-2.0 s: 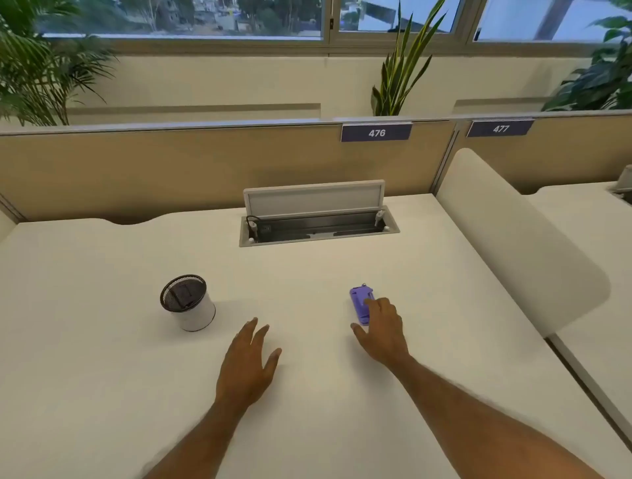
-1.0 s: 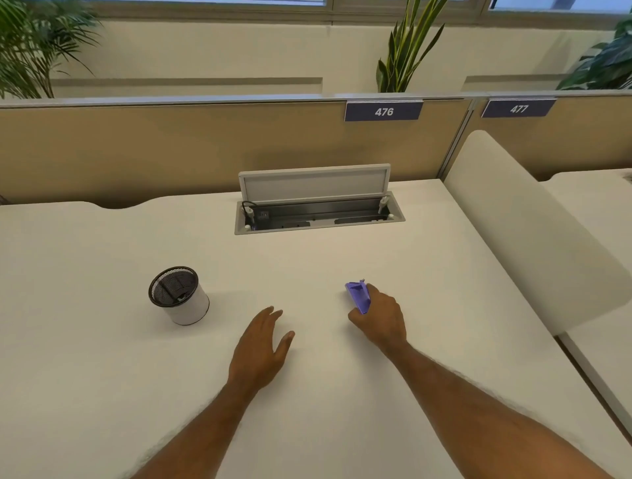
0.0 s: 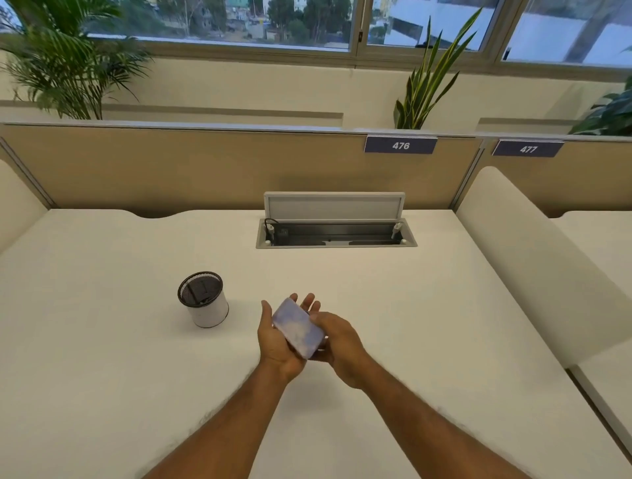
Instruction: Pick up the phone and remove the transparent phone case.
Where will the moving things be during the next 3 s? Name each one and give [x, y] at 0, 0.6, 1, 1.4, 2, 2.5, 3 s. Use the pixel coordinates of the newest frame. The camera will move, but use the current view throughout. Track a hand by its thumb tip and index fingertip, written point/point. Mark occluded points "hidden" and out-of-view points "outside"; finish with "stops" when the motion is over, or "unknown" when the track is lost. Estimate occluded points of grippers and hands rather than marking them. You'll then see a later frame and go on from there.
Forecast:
purple hole punch (the phone): [298, 329] [287, 327] [283, 326] [290, 329] [285, 322] [283, 324] [283, 327]
translucent plastic case: [298, 327] [287, 325] [283, 324] [294, 324] [286, 319] [283, 322] [283, 324]
left hand: [270, 302]/[300, 295] [266, 311]/[293, 299] [257, 306]/[290, 303] [269, 306]/[294, 306] [269, 304]/[290, 299] [284, 308]/[289, 316] [280, 308]/[292, 311]
right hand: [315, 316]/[303, 319] [294, 330]/[296, 315] [280, 347]/[286, 314] [288, 327]/[297, 323] [286, 330]/[298, 331] [285, 333]/[295, 328] [280, 334]/[286, 316]

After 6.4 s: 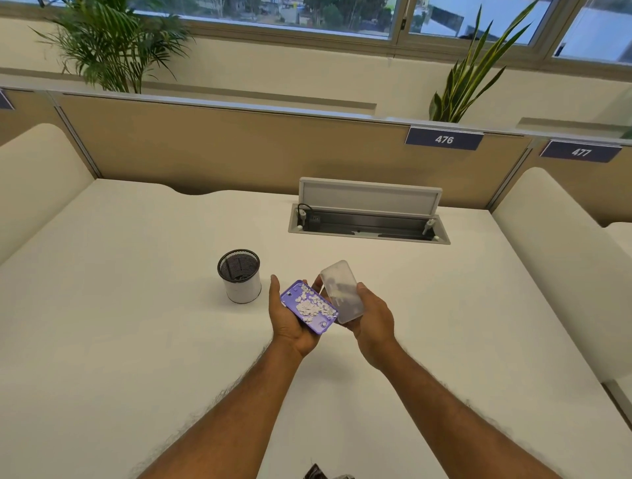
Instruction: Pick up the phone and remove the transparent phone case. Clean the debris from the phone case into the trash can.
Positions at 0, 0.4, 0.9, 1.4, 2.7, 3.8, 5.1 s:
purple hole punch (the phone): [309, 306] [301, 308] [267, 290] [217, 237] [219, 242] [225, 241] [228, 244]
translucent plastic case: [342, 291] [347, 292] [347, 320] [340, 325] [340, 325] hidden hidden
left hand: [282, 272]/[313, 281] [282, 279]/[306, 282] [233, 262]/[264, 265] [196, 217]/[215, 219] [204, 221]/[223, 227] [216, 217]/[226, 226] [221, 220]/[229, 228]
right hand: [360, 284]/[348, 286] [350, 296]/[343, 294] [353, 328]/[355, 325] [344, 301]/[348, 296] [225, 243]/[225, 234] [229, 249]/[230, 242] [231, 241]/[227, 228]

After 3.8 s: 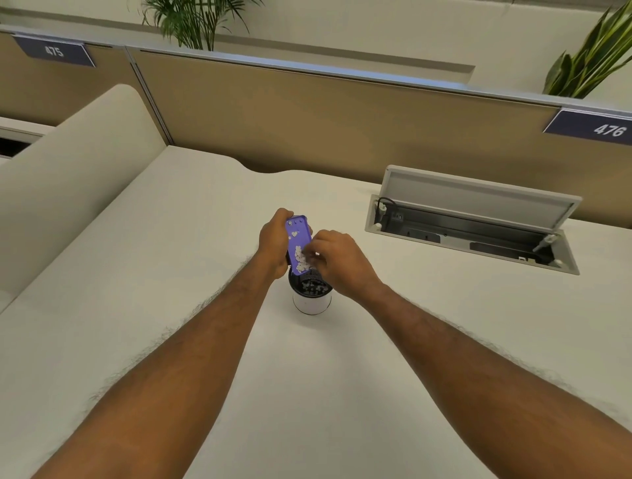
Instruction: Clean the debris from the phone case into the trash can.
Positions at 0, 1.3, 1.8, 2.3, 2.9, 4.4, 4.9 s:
purple hole punch (the phone): [299, 245] [304, 251] [300, 245] [306, 244] [306, 244] [319, 241] [318, 243]
left hand: [293, 215]/[302, 227] [298, 221]/[307, 231] [293, 216]/[303, 228] [304, 218]/[316, 221] [303, 220]/[304, 222] [319, 215]/[325, 222] [319, 217]/[323, 223]
right hand: [305, 259]/[307, 249] [309, 250]/[306, 234] [317, 272]/[303, 265] [320, 264]/[309, 262] [321, 275]/[308, 263] [321, 271]/[308, 260] [324, 267]/[315, 260]

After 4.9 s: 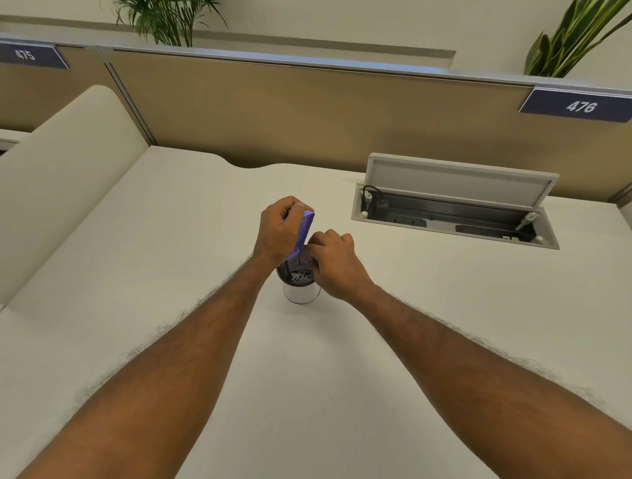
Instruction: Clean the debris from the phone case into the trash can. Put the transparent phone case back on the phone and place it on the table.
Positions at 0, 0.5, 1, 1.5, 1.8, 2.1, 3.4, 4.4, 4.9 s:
purple hole punch (the phone): [302, 232] [293, 235] [273, 231] [286, 243] [309, 263] [333, 289] [359, 324] stops
translucent plastic case: hidden hidden [425, 364] [428, 349] [431, 361] [427, 345] [368, 343] [369, 342] [373, 339]
left hand: [301, 206]/[306, 213] [285, 205]/[301, 210] [249, 206]/[273, 210] [261, 219]/[284, 218] [282, 238]/[306, 236] [309, 259]/[330, 260] [344, 300]/[369, 296] [339, 296]/[360, 287] [346, 293]/[357, 284]
right hand: [310, 255]/[301, 249] [320, 255]/[310, 255] [381, 295]/[380, 292] [421, 352]/[438, 328] [421, 355]/[435, 347] [414, 327]/[411, 313] [353, 329]/[355, 296] [361, 352]/[359, 329] [374, 346]/[372, 325]

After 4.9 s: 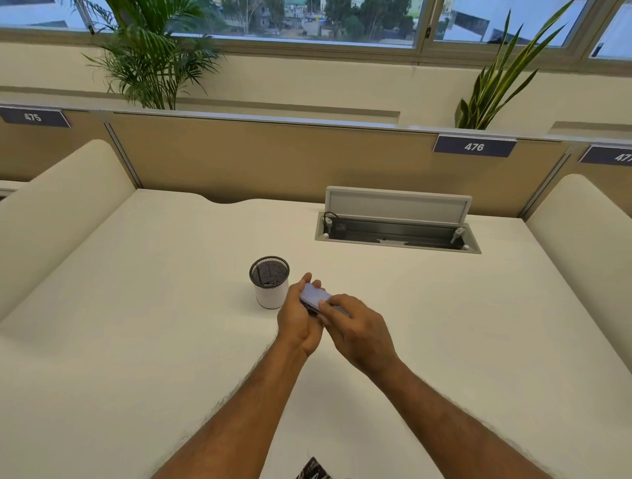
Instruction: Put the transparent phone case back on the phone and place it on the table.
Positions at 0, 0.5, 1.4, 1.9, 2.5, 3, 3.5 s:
purple hole punch (the phone): [317, 301] [317, 303] [351, 302] [368, 313] [398, 331] [438, 318] [433, 310]
left hand: [303, 281]/[314, 276] [298, 275]/[307, 274] [330, 294]/[333, 288] [346, 308]/[349, 306] [388, 358]/[390, 358] [366, 324]/[363, 321] [358, 316]/[356, 314]
right hand: [324, 314]/[322, 299] [342, 308]/[341, 303] [371, 299]/[357, 310] [389, 306]/[373, 310] [406, 320]/[404, 317] [438, 304]/[437, 307] [434, 294]/[437, 303]

